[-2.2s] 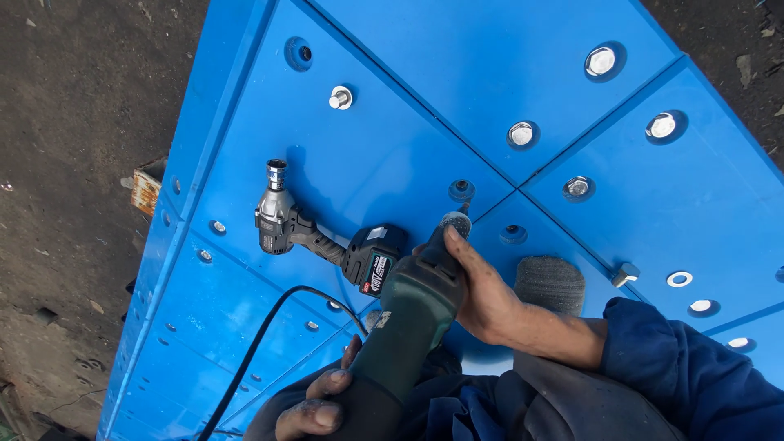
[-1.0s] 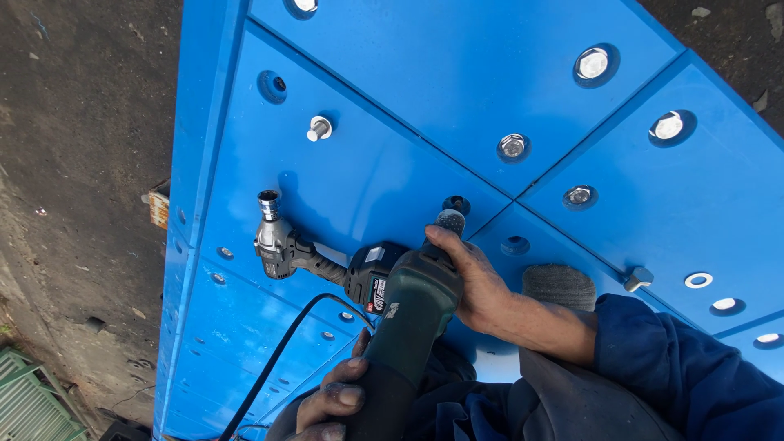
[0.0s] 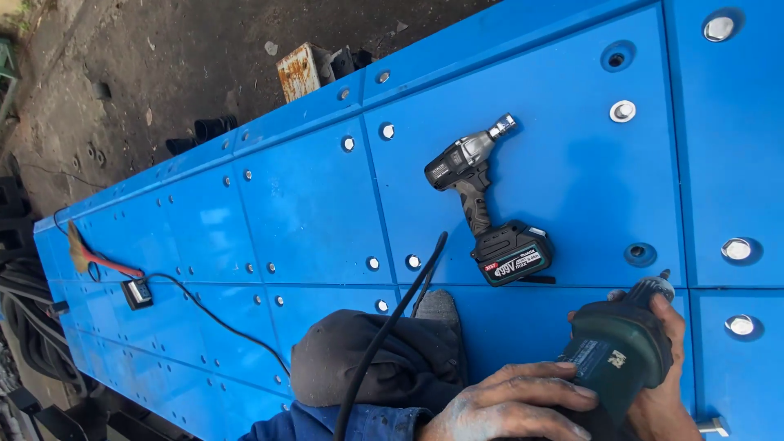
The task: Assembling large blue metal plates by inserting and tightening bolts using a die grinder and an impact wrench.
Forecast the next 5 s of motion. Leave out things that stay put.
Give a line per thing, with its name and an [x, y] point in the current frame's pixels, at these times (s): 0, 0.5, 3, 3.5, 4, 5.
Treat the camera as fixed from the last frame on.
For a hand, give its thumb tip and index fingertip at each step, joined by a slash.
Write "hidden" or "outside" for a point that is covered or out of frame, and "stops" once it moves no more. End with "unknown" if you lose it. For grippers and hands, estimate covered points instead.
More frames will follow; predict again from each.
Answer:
green corded die grinder: [612, 349] [623, 368] [659, 366] [682, 376] [678, 416] [588, 418]
left hand: outside/[572, 425] outside unknown
right hand: [662, 299]/[609, 300] [668, 303]/[616, 302] [723, 361]/[671, 328] [757, 353]/[691, 327] [776, 377]/[706, 358] [682, 380]/[635, 357]

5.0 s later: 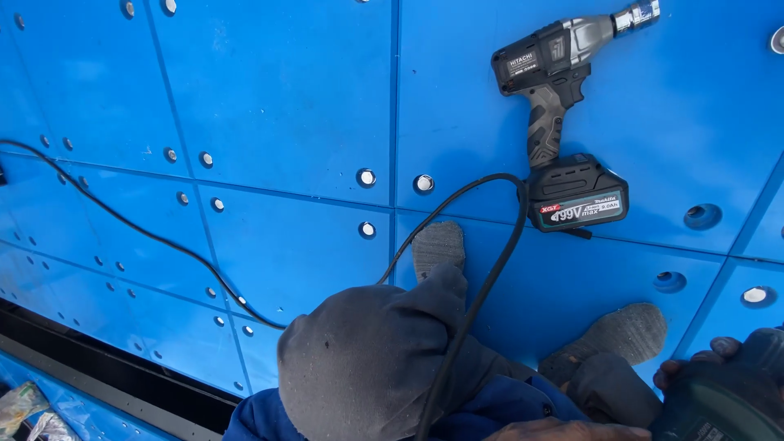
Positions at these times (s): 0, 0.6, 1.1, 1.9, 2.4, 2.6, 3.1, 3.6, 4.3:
green corded die grinder: [725, 404] outside [698, 409] [568, 291] [509, 154] [520, 137] [520, 105] [522, 97] [516, 101]
left hand: outside/[610, 414] outside outside/[612, 434] [475, 349]/[492, 342] [403, 220]/[420, 210] [416, 209]/[437, 192] [405, 144]/[413, 136] [402, 120]/[409, 119] [388, 119]/[398, 113]
right hand: [772, 372]/[719, 343] outside/[763, 379] [774, 389]/[712, 354] [637, 260]/[590, 248] [575, 108]/[534, 119] [575, 100]/[535, 113] [585, 74]/[548, 81] [585, 68]/[547, 80] [585, 71]/[545, 86]

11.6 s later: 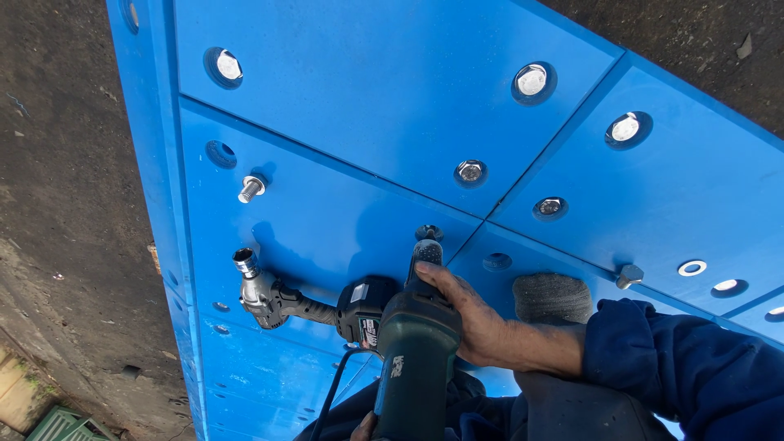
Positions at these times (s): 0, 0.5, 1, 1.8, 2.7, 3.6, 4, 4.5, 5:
green corded die grinder: [419, 337] [422, 341] [400, 367] [407, 431] [504, 377] [543, 373] [550, 370] [562, 369] [562, 366]
left hand: outside/[367, 406] [405, 381]/[370, 345] [437, 324]/[391, 293] outside outside/[507, 400] outside/[544, 397] outside/[551, 401] outside/[562, 400] outside/[552, 399]
right hand: [432, 278]/[416, 303] [431, 283]/[417, 311] [415, 318]/[405, 321] [543, 296]/[522, 268] [681, 131]/[646, 125] [707, 127]/[683, 116] [700, 121]/[693, 117] [698, 125]/[703, 124] [705, 118]/[699, 101]

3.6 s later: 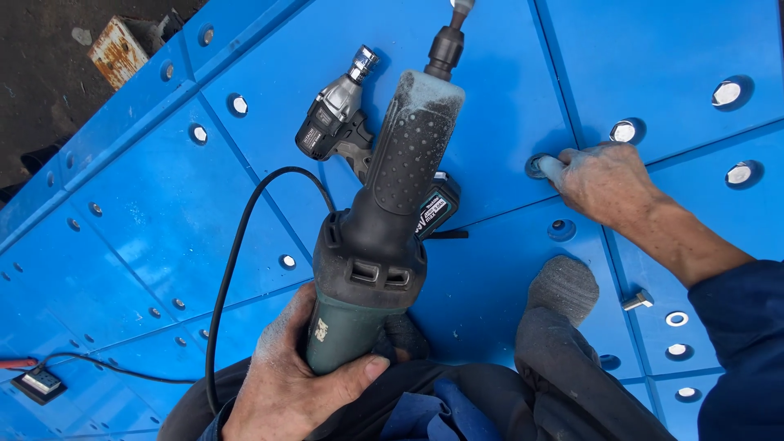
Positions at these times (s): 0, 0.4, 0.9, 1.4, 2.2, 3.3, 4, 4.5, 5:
green corded die grinder: [372, 251] [379, 253] [388, 250] [390, 247] [388, 245] [389, 245] [380, 263] [460, 298] [472, 316]
left hand: [382, 361]/[364, 284] [385, 367]/[368, 290] [392, 368]/[376, 288] [387, 365]/[369, 285] [388, 365]/[369, 280] [388, 367]/[367, 289] [379, 382]/[364, 299] [428, 417]/[420, 331] [451, 378]/[446, 359]
right hand: [567, 176]/[557, 162] [566, 171]/[563, 169] [563, 174]/[567, 177] [569, 172]/[571, 158] [563, 173]/[588, 185] [555, 162]/[557, 148] [581, 185]/[582, 164] [604, 294]/[536, 247] [501, 258]/[485, 266]

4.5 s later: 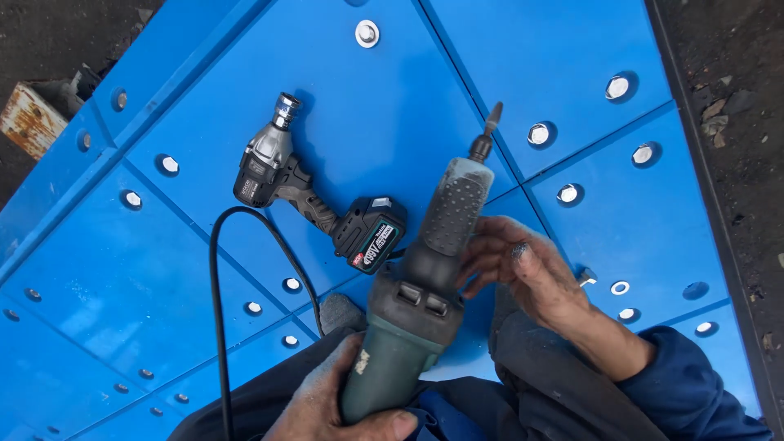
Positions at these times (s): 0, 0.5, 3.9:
green corded die grinder: [418, 292] [442, 308] [360, 331]
left hand: [407, 405]/[393, 332] [431, 368]/[429, 355] outside
right hand: [526, 252]/[472, 229] [453, 249]/[446, 260] [345, 229]/[340, 249]

